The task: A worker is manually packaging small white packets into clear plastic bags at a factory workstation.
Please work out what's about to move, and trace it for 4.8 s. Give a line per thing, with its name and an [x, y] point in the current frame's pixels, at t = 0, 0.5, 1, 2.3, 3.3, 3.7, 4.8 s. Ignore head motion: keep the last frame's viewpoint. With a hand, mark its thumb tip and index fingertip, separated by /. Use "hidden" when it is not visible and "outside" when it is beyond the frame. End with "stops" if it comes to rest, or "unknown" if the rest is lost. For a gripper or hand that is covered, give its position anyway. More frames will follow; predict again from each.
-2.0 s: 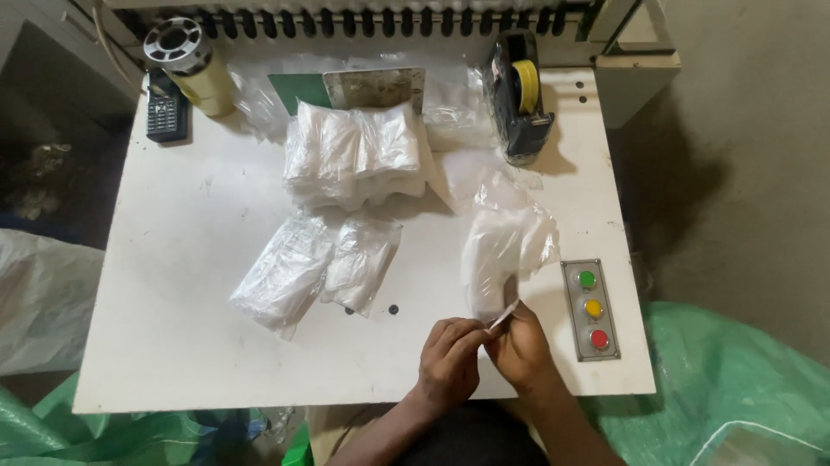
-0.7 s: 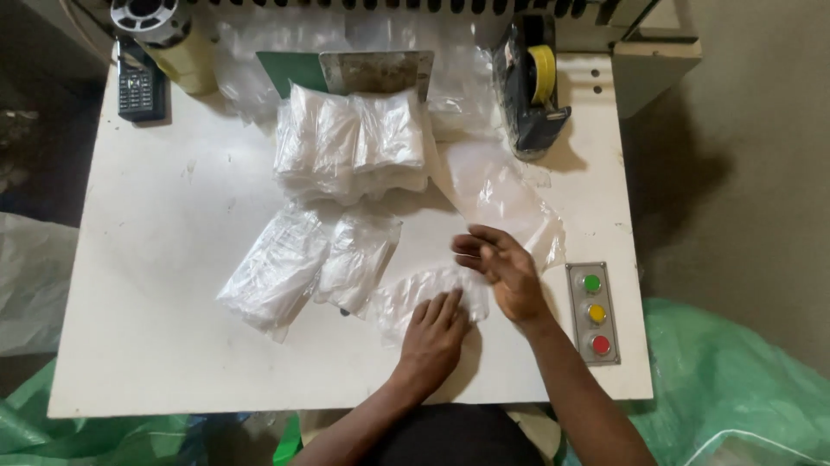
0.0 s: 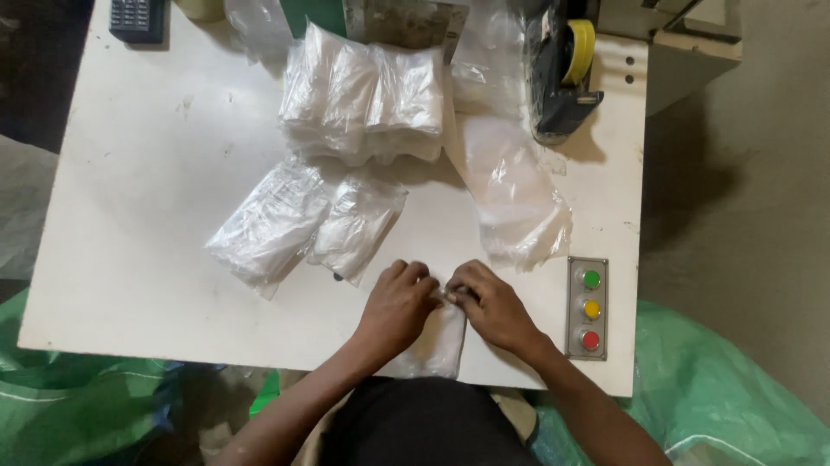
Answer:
white packet in clear bag: [432, 337] [428, 345] [394, 277] [348, 232] stops
folded white stack of plastic bags: [514, 194] [514, 194] [514, 194] [506, 202] [471, 275] [476, 270] [466, 269]
left hand: [439, 303]/[432, 292] [426, 326]/[425, 317] [405, 296]/[405, 289] [314, 253]/[278, 232] [449, 297]/[453, 298] [448, 249]/[438, 224] [217, 80]/[220, 77]
right hand: [451, 294]/[450, 293] [435, 325]/[437, 329] [612, 61]/[574, 95] [501, 189]/[544, 158] [485, 306]/[477, 291] [460, 309]/[465, 264] [465, 281]/[463, 251]

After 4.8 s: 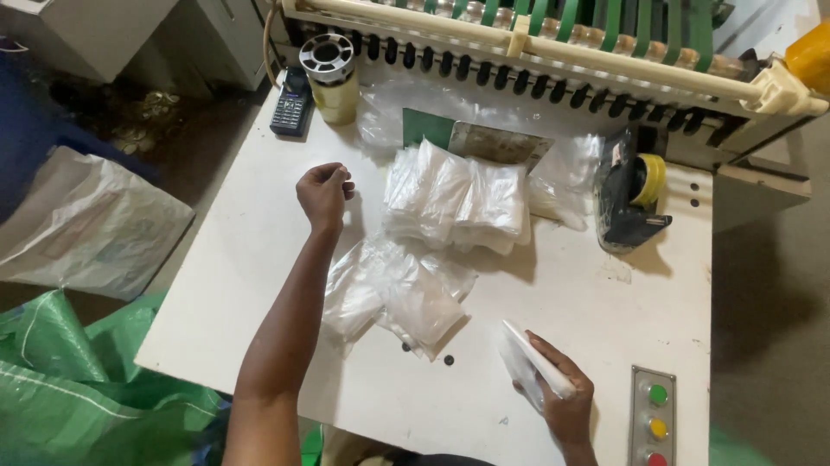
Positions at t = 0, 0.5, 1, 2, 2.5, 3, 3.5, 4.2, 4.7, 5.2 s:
folded white stack of plastic bags: [534, 362] [540, 357] [547, 351] [605, 370] [687, 403] [785, 464] [602, 412] [566, 422] [668, 438] [612, 405]
clear plastic bag: [560, 205] [560, 205] [560, 205] [571, 206] [568, 371] [613, 406] [550, 384] [531, 373] [510, 390] [544, 352]
clear plastic bag: [357, 175] [357, 144] [354, 158] stops
left hand: [343, 171]/[345, 169] [365, 153]/[363, 157] [349, 209]/[346, 202] [566, 206]/[560, 196] [517, 365]/[512, 344] [609, 375]/[616, 388] [539, 355]/[536, 364] [528, 371]/[510, 374] [518, 370]/[500, 324] [553, 377]/[553, 392]
right hand: [529, 373]/[529, 343] [533, 369]/[535, 342] [543, 353]/[546, 342] [586, 378]/[591, 357] [673, 407]/[680, 393] [759, 465]/[774, 446] [618, 443]/[586, 396] [529, 443]/[534, 398] [628, 435]/[636, 420] [583, 394]/[589, 383]

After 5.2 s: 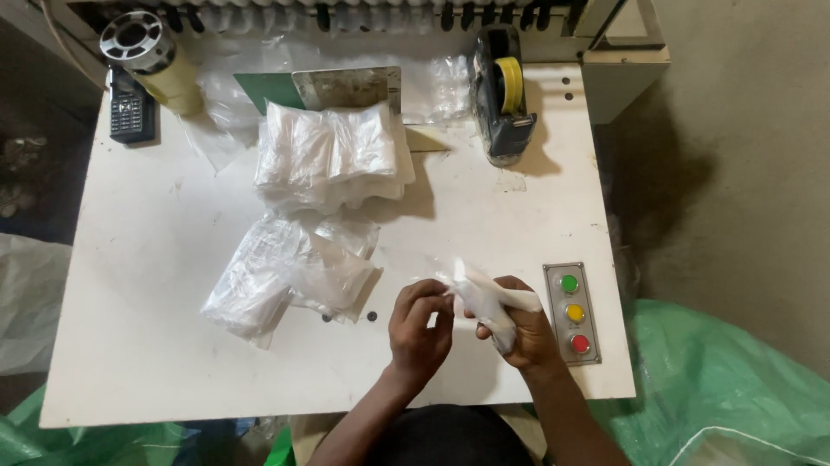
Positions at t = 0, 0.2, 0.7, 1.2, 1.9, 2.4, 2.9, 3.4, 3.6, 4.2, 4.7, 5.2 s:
folded white stack of plastic bags: [490, 300] [494, 298] [480, 285] [576, 380] [581, 341] [479, 304] [467, 314] [540, 306] [528, 309] [483, 317] [474, 302] [457, 283]
clear plastic bag: [437, 274] [438, 267] [421, 237] [415, 253] [450, 263] [435, 251] [386, 304] [461, 295] [458, 279] [445, 285] [464, 290] [451, 277]
left hand: [451, 295]/[452, 308] [432, 287]/[440, 280] [432, 293]/[438, 267] [423, 291]/[426, 280] [439, 302]/[449, 304] [446, 300]/[469, 286] [444, 298]/[446, 295] [431, 290]/[428, 302] [443, 299]/[444, 295] [457, 322]/[452, 313] [498, 338]/[502, 338] [467, 341]/[480, 334]
right hand: [487, 302]/[489, 289] [496, 306]/[495, 288] [485, 291]/[476, 270] [613, 373]/[563, 333] [591, 349]/[573, 323] [482, 309]/[470, 282] [479, 316]/[449, 310] [541, 310]/[544, 294] [528, 315]/[531, 298] [478, 306]/[477, 291] [479, 322]/[487, 318] [486, 306]/[473, 309]

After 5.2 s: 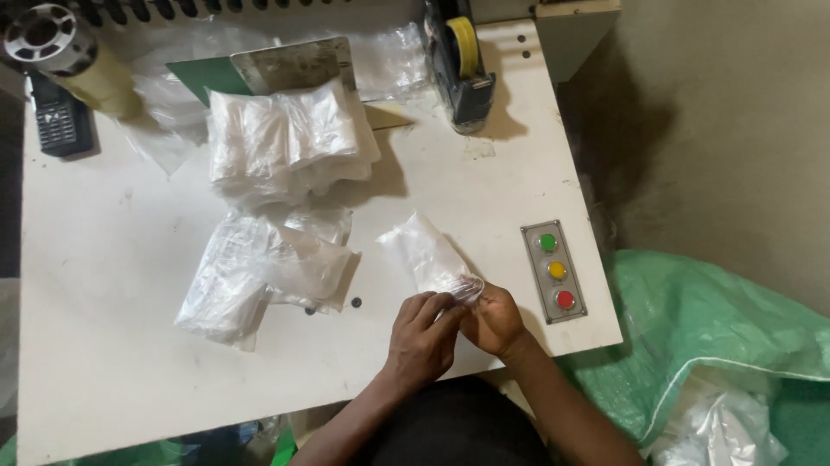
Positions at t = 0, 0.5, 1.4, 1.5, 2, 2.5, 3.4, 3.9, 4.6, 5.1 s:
white packet in clear bag: [306, 264] [306, 264] [306, 264] [306, 264] [306, 264] [306, 264] [306, 264] [328, 282] [427, 233] [427, 233]
folded white stack of plastic bags: [434, 260] [430, 262] [440, 308] [440, 334] [434, 345] [372, 277] [427, 295] [324, 250] [497, 186] [497, 186]
white packet in clear bag: [324, 225] [324, 225] [324, 225] [324, 225] [324, 225] [324, 225] [324, 225] [358, 255] [403, 294] [392, 342]
clear plastic bag: [428, 255] [422, 263] [440, 308] [440, 334] [434, 345] [372, 277] [427, 295] [324, 250] [497, 186] [497, 186]
left hand: [451, 316]/[463, 308] [435, 289]/[430, 252] [429, 292]/[420, 272] [432, 300]/[428, 299] [421, 331]/[421, 328] [381, 293]/[380, 289] [410, 288]/[413, 287] [310, 288]/[313, 268] [371, 291]/[372, 274] [377, 309]/[375, 303]
right hand: [468, 280]/[455, 284] [463, 266]/[456, 233] [436, 283]/[430, 267] [437, 295]/[433, 291] [426, 328]/[442, 333] [477, 51]/[469, 82] [423, 307]/[419, 282] [341, 290]/[343, 241] [414, 304]/[407, 283] [385, 303]/[377, 301]

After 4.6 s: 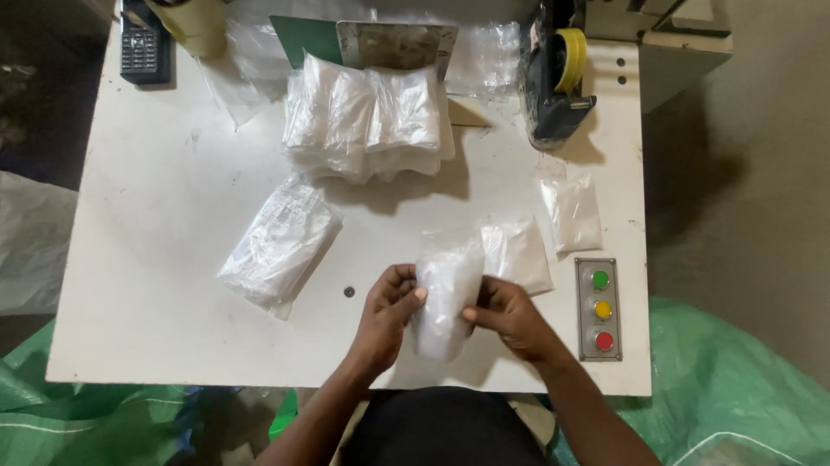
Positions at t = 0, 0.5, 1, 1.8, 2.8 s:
white packet in clear bag: [446, 298] [421, 340] [411, 353] [378, 282] [476, 286]
left hand: [423, 290]/[425, 273] [420, 307]/[418, 301] [402, 331]/[390, 330] [386, 295]/[382, 292] [367, 261]/[348, 243]
right hand: [462, 313]/[458, 290] [429, 304]/[422, 299] [406, 326]/[423, 326] [583, 71]/[578, 89] [477, 279]/[488, 261]

